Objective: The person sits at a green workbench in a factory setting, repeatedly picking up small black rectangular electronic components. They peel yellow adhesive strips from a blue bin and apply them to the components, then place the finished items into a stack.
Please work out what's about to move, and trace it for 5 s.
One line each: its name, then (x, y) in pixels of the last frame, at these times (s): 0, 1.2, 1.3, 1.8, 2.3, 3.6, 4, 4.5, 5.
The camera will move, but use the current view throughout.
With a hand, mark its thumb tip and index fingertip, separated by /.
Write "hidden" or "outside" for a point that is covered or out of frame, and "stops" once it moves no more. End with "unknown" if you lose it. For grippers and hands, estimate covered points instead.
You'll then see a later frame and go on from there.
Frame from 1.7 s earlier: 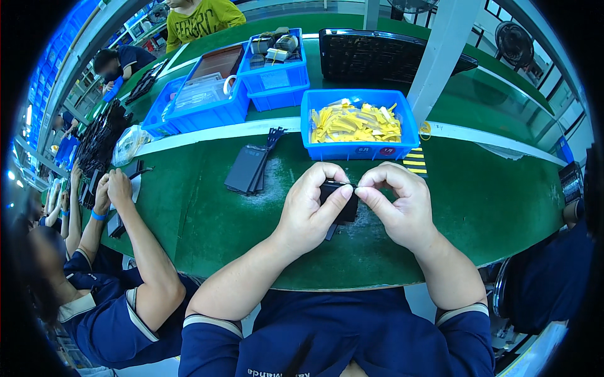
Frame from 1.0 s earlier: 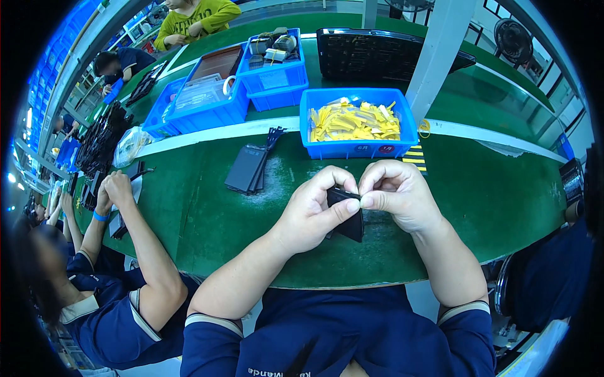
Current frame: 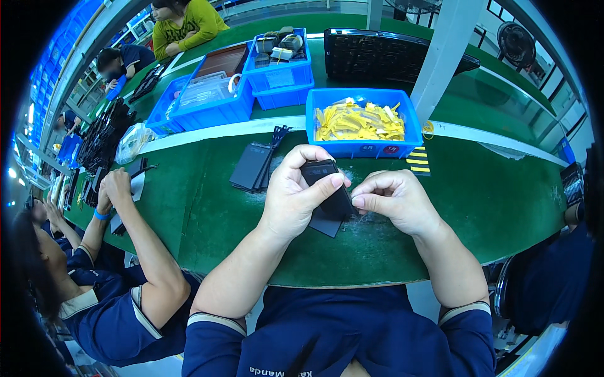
black rectangular component with flex cable: (328, 191) (332, 232) stops
black rectangular component with flex cable: (249, 165) (249, 165) (251, 163) (259, 156) (345, 198) (346, 203) (347, 205) (342, 193) (352, 207)
left hand: (340, 178)/(327, 158) (316, 166)/(315, 147) (281, 151)/(271, 128) (263, 142)/(259, 131) (353, 198)/(348, 178) (351, 193)/(345, 176) (351, 194)/(347, 179) (341, 179)/(343, 169) (356, 203)/(353, 189)
right hand: (354, 202)/(351, 199) (364, 190)/(366, 188) (365, 190)/(366, 189) (363, 189)/(362, 183) (369, 183)/(368, 178) (371, 184)/(370, 178) (373, 185)/(370, 178) (407, 144)/(395, 144) (367, 200)/(370, 192)

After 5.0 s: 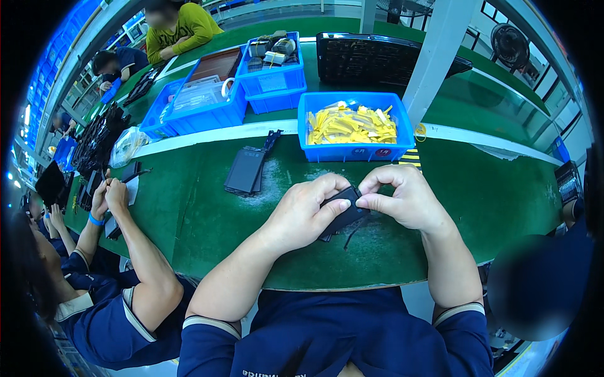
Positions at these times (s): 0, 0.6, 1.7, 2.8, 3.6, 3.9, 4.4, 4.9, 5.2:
black rectangular component with flex cable: (343, 209) (340, 208) (338, 203) (339, 211) (322, 194) (321, 195) (323, 193) (326, 209) (320, 222)
left hand: (348, 205)/(345, 191) (342, 202)/(341, 189) (344, 200)/(337, 174) (349, 203)/(345, 195) (332, 184)/(320, 163) (330, 181)/(317, 162) (335, 182)/(324, 169) (333, 194)/(334, 181) (302, 167)/(300, 150)
right hand: (359, 203)/(362, 194) (366, 201)/(361, 194) (360, 188)/(359, 181) (354, 207)/(358, 201) (347, 203)/(346, 199) (347, 205)/(346, 205) (349, 205)/(352, 204) (358, 195)/(361, 194) (360, 192)/(361, 192)

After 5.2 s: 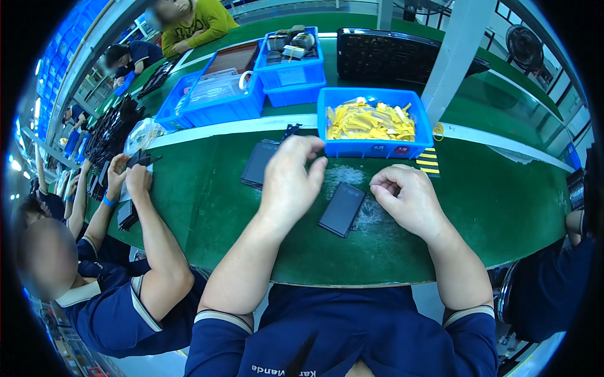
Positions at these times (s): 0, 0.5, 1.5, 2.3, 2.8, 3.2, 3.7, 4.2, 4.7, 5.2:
black rectangular component with flex cable: (259, 163) (269, 155) (358, 202) (351, 193) (357, 207) (358, 205) (358, 207) (353, 194) (358, 204) (362, 218)
left hand: (320, 162)/(319, 144) (273, 158)/(251, 142) (359, 198)/(360, 173) (352, 178)/(351, 165) (360, 199)/(360, 182) (361, 195)/(361, 178) (365, 201)/(362, 180) (358, 186)/(355, 171) (366, 191)/(361, 184) (372, 210)/(372, 199)
right hand: (377, 189)/(379, 189) (378, 191)/(379, 188) (376, 184)/(376, 177) (435, 145)/(432, 133) (374, 196)/(374, 192) (376, 192)/(375, 186) (384, 197)/(382, 188) (375, 187)/(377, 179) (374, 198)/(381, 190) (379, 212)/(383, 204)

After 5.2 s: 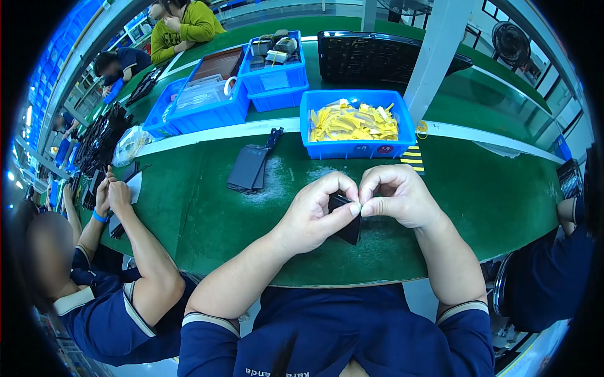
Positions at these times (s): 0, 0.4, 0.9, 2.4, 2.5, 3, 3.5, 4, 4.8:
black rectangular component with flex cable: (345, 218) (337, 199) (324, 192) (328, 228) stops
black rectangular component with flex cable: (246, 167) (246, 167) (246, 167) (256, 163) (254, 162) (286, 156) (339, 200) (337, 202) (342, 205)
left hand: (356, 209)/(355, 199) (346, 192)/(336, 168) (333, 179)/(323, 160) (264, 168)/(237, 142) (259, 165)/(235, 146) (280, 147)/(274, 130) (343, 198)/(340, 177) (340, 192)/(335, 176) (345, 200)/(344, 184)
right hand: (362, 211)/(366, 203) (353, 190)/(353, 184) (351, 200)/(348, 199) (359, 196)/(359, 191) (359, 196)/(360, 191) (363, 184)/(363, 176) (364, 183)/(364, 176) (363, 187)/(359, 176) (359, 194)/(362, 189)

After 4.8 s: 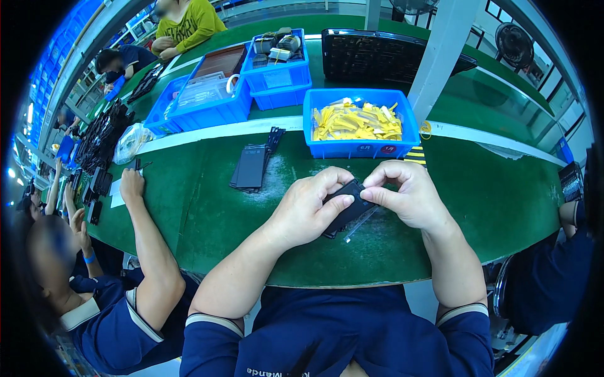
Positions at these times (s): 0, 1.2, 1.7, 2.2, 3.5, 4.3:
black rectangular component with flex cable: (345, 206) (340, 195) (343, 204) (347, 214) (327, 192) (335, 212)
left hand: (348, 201)/(347, 184) (345, 188)/(341, 172) (352, 193)/(347, 184) (355, 205)/(354, 193) (340, 179)/(328, 164) (341, 184)/(342, 162)
right hand: (362, 195)/(365, 189) (361, 189)/(365, 179) (362, 195)/(367, 191) (363, 203)/(364, 197) (352, 200)/(354, 196) (368, 182)/(366, 179)

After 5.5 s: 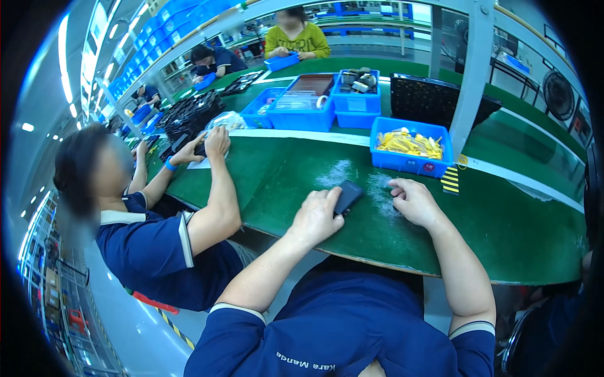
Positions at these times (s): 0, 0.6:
black rectangular component with flex cable: (344, 198) (267, 158)
stack of black rectangular components: (344, 201) (269, 161)
left hand: (338, 216)/(337, 189) (271, 167)/(261, 158)

